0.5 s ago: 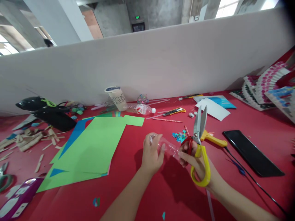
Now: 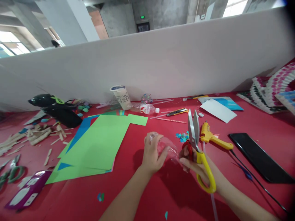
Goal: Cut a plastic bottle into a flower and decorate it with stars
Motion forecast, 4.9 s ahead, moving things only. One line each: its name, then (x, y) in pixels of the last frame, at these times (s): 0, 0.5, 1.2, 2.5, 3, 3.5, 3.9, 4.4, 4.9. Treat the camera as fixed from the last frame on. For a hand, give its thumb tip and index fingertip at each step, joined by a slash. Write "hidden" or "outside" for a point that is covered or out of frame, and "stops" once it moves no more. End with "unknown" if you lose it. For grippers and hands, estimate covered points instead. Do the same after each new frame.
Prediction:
clear cut plastic bottle top: (166, 148) (154, 138) (147, 137) (149, 139) (165, 149) (171, 154) (173, 156) (172, 155) (177, 143)
large yellow and red scissors: (197, 152) (194, 157) (188, 167) (189, 157) (193, 154) (190, 152) (197, 149) (206, 152) (207, 152)
left hand: (166, 148)/(164, 137) (159, 139)/(150, 130) (148, 134)/(142, 130) (149, 135)/(142, 129) (165, 145)/(158, 134) (172, 153)/(166, 138) (171, 155)/(165, 141) (168, 154)/(168, 155) (172, 151)/(178, 151)
right hand: (180, 158)/(187, 158) (186, 160)/(187, 165) (182, 177)/(188, 177) (180, 161)/(191, 169) (180, 156)/(187, 155) (176, 159)/(184, 157) (181, 157)/(186, 156) (185, 156)/(190, 154) (185, 152)/(190, 153)

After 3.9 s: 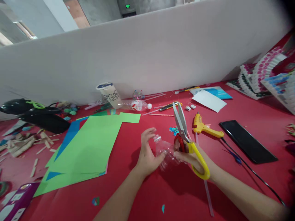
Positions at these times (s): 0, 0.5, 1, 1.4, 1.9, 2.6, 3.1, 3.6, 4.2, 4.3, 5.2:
clear cut plastic bottle top: (166, 152) (165, 150) (169, 138) (166, 137) (166, 134) (156, 103) (162, 106) (160, 107) (109, 92) (114, 91) (121, 92)
large yellow and red scissors: (189, 142) (198, 144) (198, 144) (193, 147) (198, 140) (194, 105) (192, 106) (192, 106) (165, 136) (167, 135) (170, 135)
left hand: (164, 150)/(157, 138) (162, 150)/(161, 151) (165, 147)/(171, 146) (165, 146)/(166, 144) (166, 144)/(166, 143) (160, 116)/(157, 114) (164, 122)/(164, 113) (166, 120)/(166, 122) (111, 104)/(109, 105) (116, 105)/(114, 106) (126, 108)/(123, 108)
right hand: (173, 152)/(179, 150) (177, 151)/(182, 148) (177, 146)/(183, 146) (173, 150)/(178, 148) (178, 142)/(183, 140) (170, 114)/(179, 113) (168, 114)/(176, 111) (169, 114)/(175, 112) (155, 142)/(166, 145) (155, 140)/(166, 144) (158, 139)/(172, 143)

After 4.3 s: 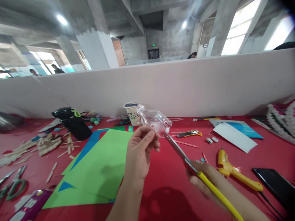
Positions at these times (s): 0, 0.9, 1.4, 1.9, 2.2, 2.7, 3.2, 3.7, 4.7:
clear cut plastic bottle top: (154, 120) (161, 122) (161, 121) (162, 121) (162, 121) (167, 123) (169, 125) (168, 126) (171, 128)
large yellow and red scissors: (198, 173) (204, 176) (204, 177) (204, 177) (204, 175) (208, 177) (208, 177) (208, 176) (211, 177)
left hand: (154, 132)/(152, 132) (163, 137)/(161, 137) (163, 137)/(160, 137) (165, 137)/(161, 138) (165, 137)/(161, 137) (171, 141)/(168, 141) (173, 144)/(169, 144) (165, 138)/(167, 142) (175, 142)/(176, 146)
right hand: (187, 177)/(195, 183) (192, 178)/(204, 185) (192, 177)/(204, 186) (194, 178)/(203, 185) (193, 178)/(205, 184) (196, 179)/(206, 184) (196, 180)/(206, 184) (193, 175)/(206, 182) (197, 177)/(209, 184)

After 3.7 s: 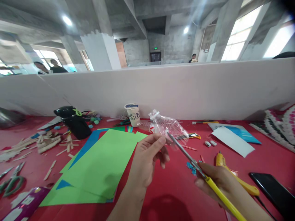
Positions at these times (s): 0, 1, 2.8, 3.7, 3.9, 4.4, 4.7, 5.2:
clear cut plastic bottle top: (168, 127) (172, 130) (176, 133) (156, 122) (160, 124) (163, 125) (165, 125) (169, 127)
left hand: (165, 139)/(167, 143) (175, 143)/(175, 147) (183, 147)/(184, 153) (157, 134)/(157, 134) (162, 137)/(162, 136) (165, 138)/(165, 139) (168, 140)/(168, 141) (173, 144)/(172, 145)

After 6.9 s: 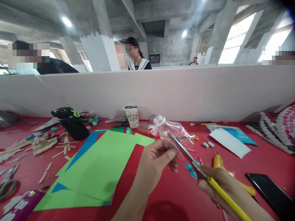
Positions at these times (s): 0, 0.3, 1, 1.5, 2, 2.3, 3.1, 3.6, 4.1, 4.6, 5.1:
clear cut plastic bottle top: (171, 131) (169, 131) (170, 131) (171, 130) (158, 125) (162, 126) (161, 127) (166, 128) (168, 129) stops
large yellow and red scissors: (207, 178) (206, 177) (206, 177) (208, 177) (201, 180) (203, 181) (203, 182) (205, 183) stops
left hand: (178, 150)/(177, 154) (177, 149)/(177, 154) (177, 149)/(176, 152) (177, 150)/(176, 151) (160, 138)/(158, 138) (164, 140)/(163, 141) (162, 140)/(164, 143) (167, 145)/(168, 148) (174, 149)/(175, 155) (170, 143)/(169, 147) (170, 144)/(170, 147)
right hand: (194, 178)/(206, 189) (192, 179)/(206, 188) (190, 179)/(202, 187) (195, 178)/(207, 188) (192, 186)/(200, 192) (192, 183)/(202, 192) (191, 181)/(202, 191) (192, 183)/(205, 192) (189, 183)/(207, 190) (191, 183)/(203, 192) (189, 181)/(204, 190)

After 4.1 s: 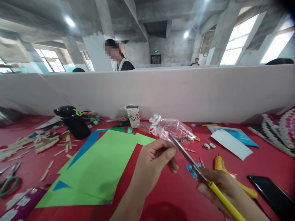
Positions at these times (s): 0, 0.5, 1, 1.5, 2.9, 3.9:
clear cut plastic bottle top: (171, 129) (172, 129) (172, 130) (174, 133) (175, 130) (161, 125)
left hand: (177, 149)/(177, 154) (172, 143)/(172, 147) (173, 144)/(172, 147) (177, 147)/(176, 152) (181, 151)/(180, 152) (165, 140)/(161, 138)

